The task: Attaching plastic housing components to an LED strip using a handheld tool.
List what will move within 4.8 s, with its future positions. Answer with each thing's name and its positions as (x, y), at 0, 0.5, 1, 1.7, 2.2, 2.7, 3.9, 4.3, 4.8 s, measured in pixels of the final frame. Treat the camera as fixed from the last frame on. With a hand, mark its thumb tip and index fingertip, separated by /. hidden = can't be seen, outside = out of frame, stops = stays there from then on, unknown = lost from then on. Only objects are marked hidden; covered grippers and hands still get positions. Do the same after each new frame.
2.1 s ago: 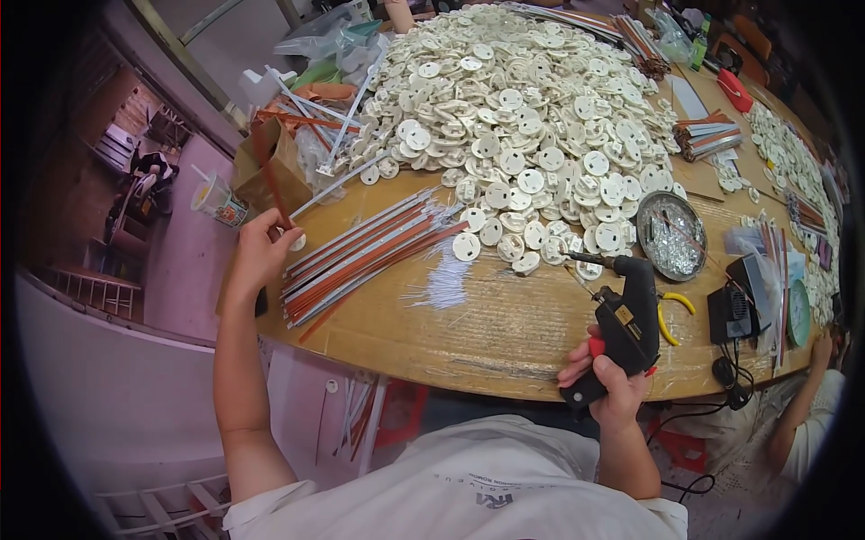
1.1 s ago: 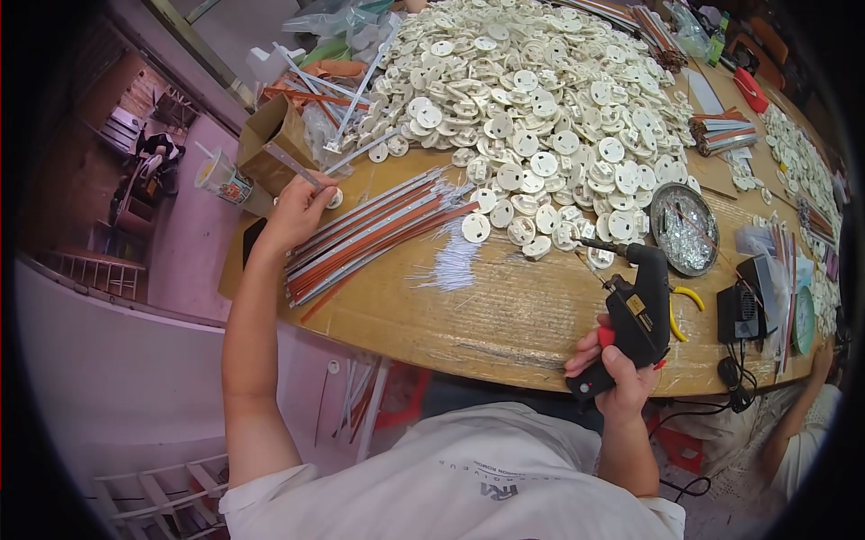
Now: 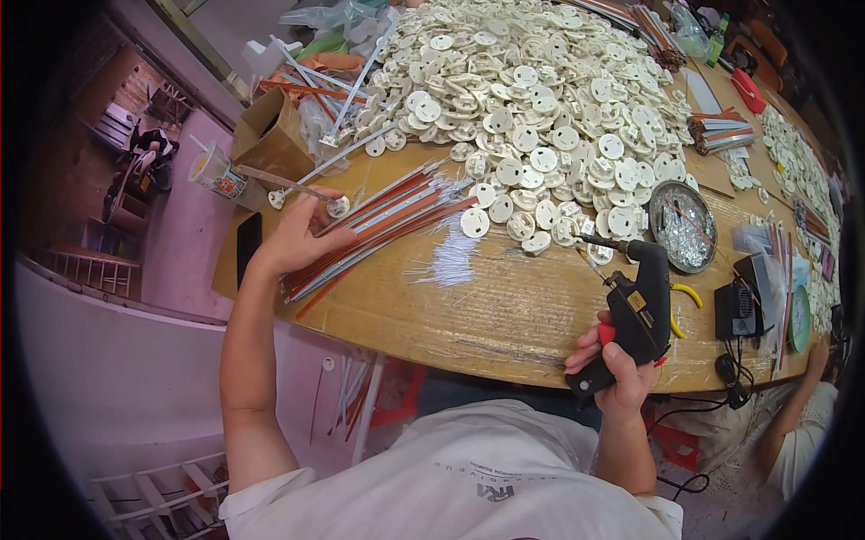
black soldering gun with red trigger: (635, 315) (634, 315) (705, 326) (714, 313) (704, 310) stops
orange-backed LED strip with white end disc: (281, 182) (284, 195) (255, 177) (260, 175) (248, 174) (269, 167) (284, 197) (292, 186) (308, 180)
left hand: (350, 232)/(336, 198) (355, 238)/(341, 201) (318, 203)/(324, 197) (324, 201)/(331, 195) (323, 204)/(329, 198) (328, 200)/(332, 194) (326, 211)/(328, 206) (331, 208)/(332, 203) (336, 206)/(335, 200)
right hand: (609, 345)/(602, 311) (611, 346)/(602, 312) (692, 347)/(671, 309) (722, 323)/(691, 322) (707, 329)/(697, 361) (494, 228)/(487, 208) (359, 193)/(348, 188) (357, 187)/(345, 186) (373, 212)/(374, 197)

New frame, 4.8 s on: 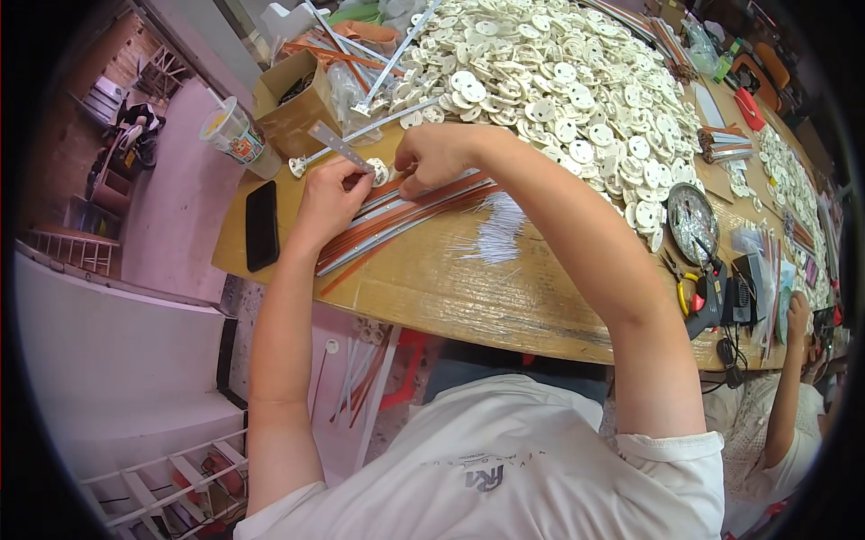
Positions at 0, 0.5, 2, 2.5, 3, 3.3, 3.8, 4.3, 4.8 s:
orange-backed LED strip with white end disc: (341, 147) (365, 144) (364, 150) (359, 162) (377, 147) (373, 145) (437, 210) (384, 124) (371, 124)
left hand: (369, 177)/(368, 170) (371, 176)/(368, 171) (375, 176)/(367, 172) (372, 176)/(369, 170) (369, 176)/(370, 172) (368, 178)/(369, 171) (383, 174)/(378, 162) (340, 144)/(339, 144) (325, 158)/(316, 151)
right hand: (409, 186)/(406, 172) (406, 186)/(407, 177) (404, 180)/(404, 168) (400, 177)/(399, 168) (396, 176)/(398, 173) (399, 173)/(400, 169) (484, 171)/(491, 150) (641, 303)/(646, 296) (695, 316)/(701, 347)

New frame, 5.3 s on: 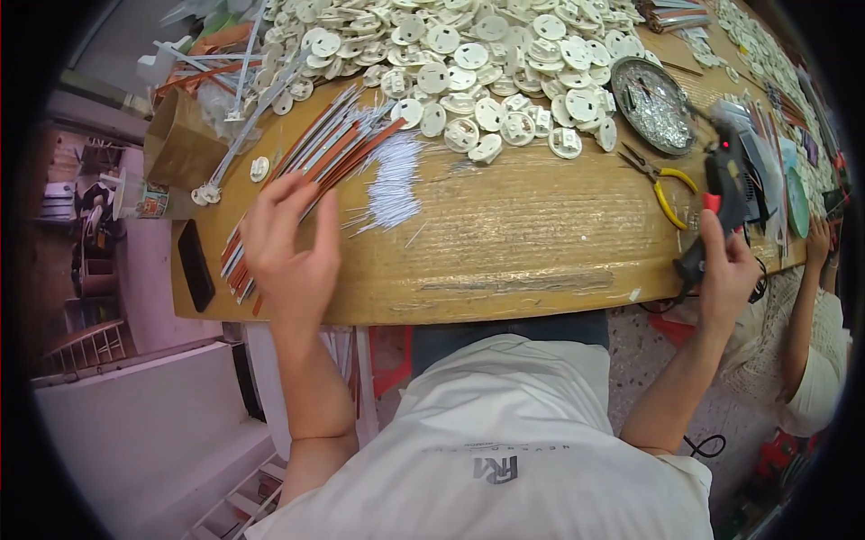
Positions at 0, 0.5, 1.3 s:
black soldering gun with red trigger: (723, 196) (747, 194) (761, 257)
round white plastic housing: (487, 147) (487, 147) (461, 253)
left hand: (324, 199)/(312, 185) (463, 186)/(452, 172) (442, 272)/(442, 259)
right hand: (705, 215)/(705, 246) (735, 229)/(703, 184) (751, 299)/(717, 229)

